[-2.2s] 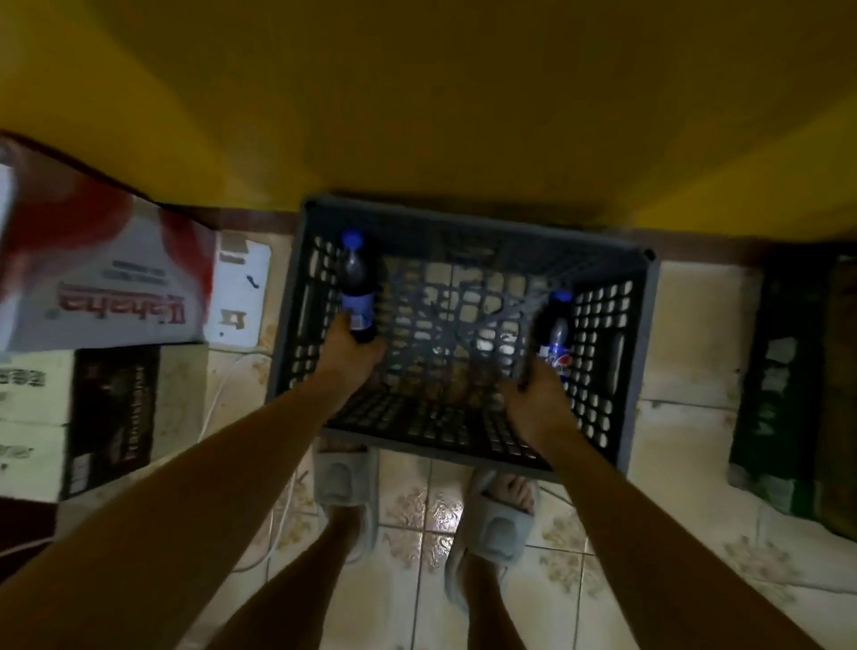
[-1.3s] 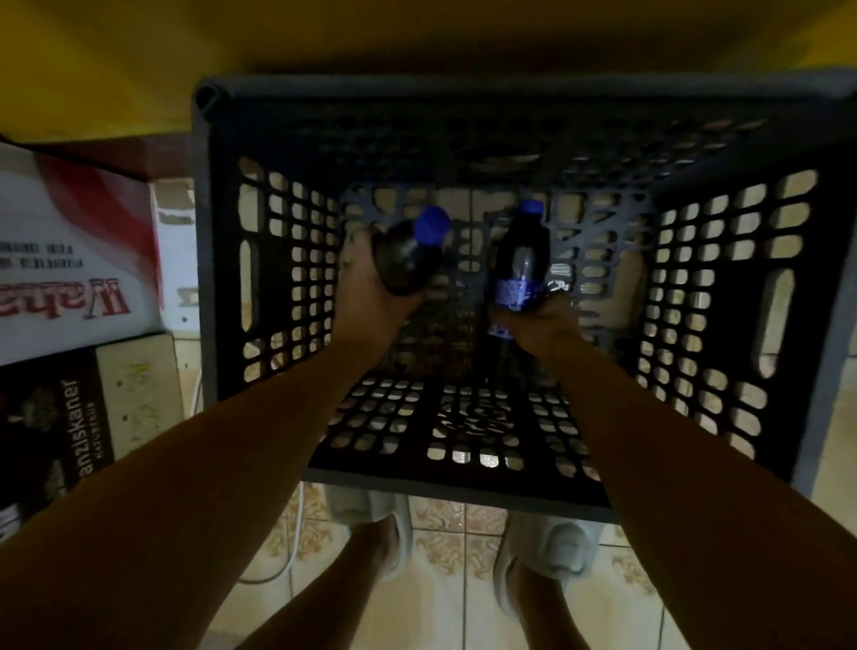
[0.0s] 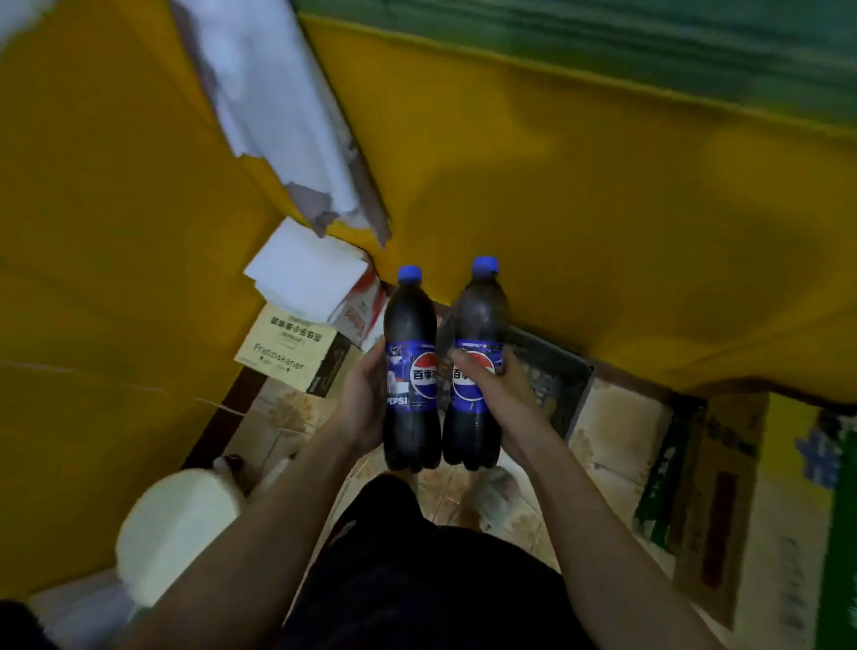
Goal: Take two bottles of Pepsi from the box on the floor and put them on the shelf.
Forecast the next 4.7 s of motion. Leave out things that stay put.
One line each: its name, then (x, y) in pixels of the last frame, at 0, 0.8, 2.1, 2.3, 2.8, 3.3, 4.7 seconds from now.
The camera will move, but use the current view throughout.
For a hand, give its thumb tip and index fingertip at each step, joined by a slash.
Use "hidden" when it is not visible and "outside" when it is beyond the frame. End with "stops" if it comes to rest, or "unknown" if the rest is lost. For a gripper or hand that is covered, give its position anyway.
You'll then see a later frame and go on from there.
Pepsi bottle with blue cap: (411, 373) outside hidden hidden hidden hidden hidden
Pepsi bottle with blue cap: (477, 367) outside hidden hidden hidden hidden hidden
left hand: (390, 338)/(429, 351) outside unknown
right hand: (451, 356)/(463, 342) outside unknown

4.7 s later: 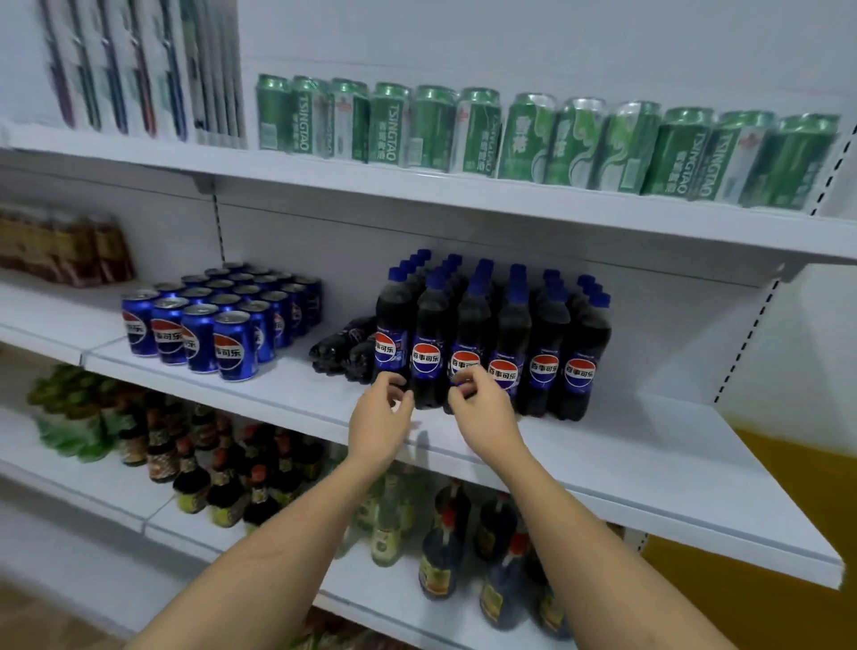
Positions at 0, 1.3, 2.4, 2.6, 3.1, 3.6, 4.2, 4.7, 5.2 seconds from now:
Pepsi bottle with blue cap: (339, 346) (348, 345) (318, 336) (304, 323) (309, 321) (486, 353) (551, 383) (548, 383) (546, 369)
Pepsi bottle with blue cap: (363, 359) (373, 346) (327, 366) (320, 371) (364, 426) (534, 424) (600, 398) (598, 398) (589, 376)
left hand: (409, 387)/(403, 380) (364, 328)/(361, 333) (336, 304)/(339, 325) (326, 289)/(326, 307) (336, 273)/(346, 307) (509, 345)/(492, 306) (581, 386)/(547, 337) (544, 449)/(520, 415) (544, 424)/(522, 400)
right hand: (454, 389)/(452, 381) (353, 349)/(374, 332) (312, 344)/(339, 361) (308, 355)/(328, 364) (359, 386)/(362, 396) (509, 412)/(551, 394) (583, 394)/(604, 378) (575, 448)/(603, 424) (576, 420)/(590, 409)

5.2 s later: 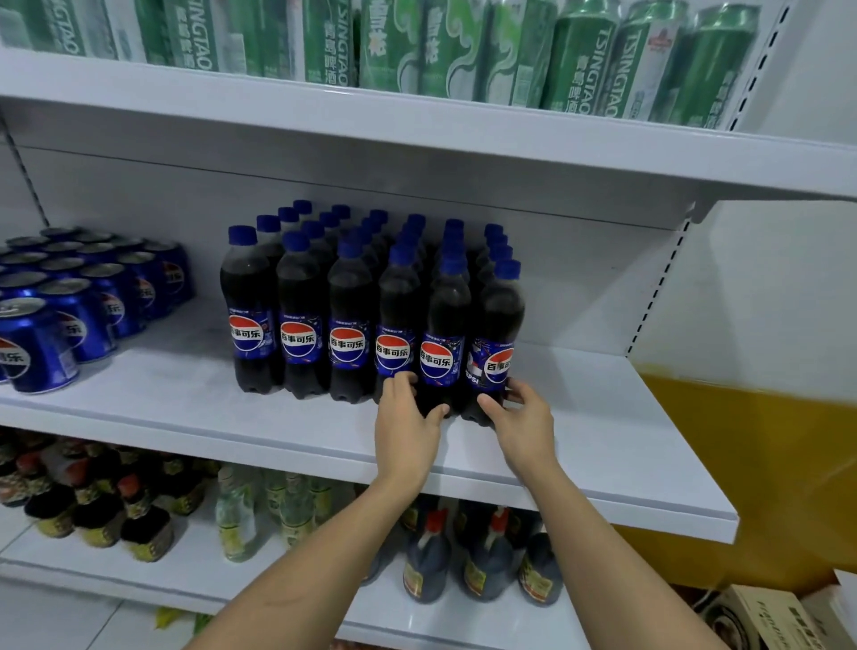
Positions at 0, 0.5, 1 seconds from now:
right hand: (480, 395)/(497, 379) (479, 394)/(492, 370) (479, 413)/(481, 405)

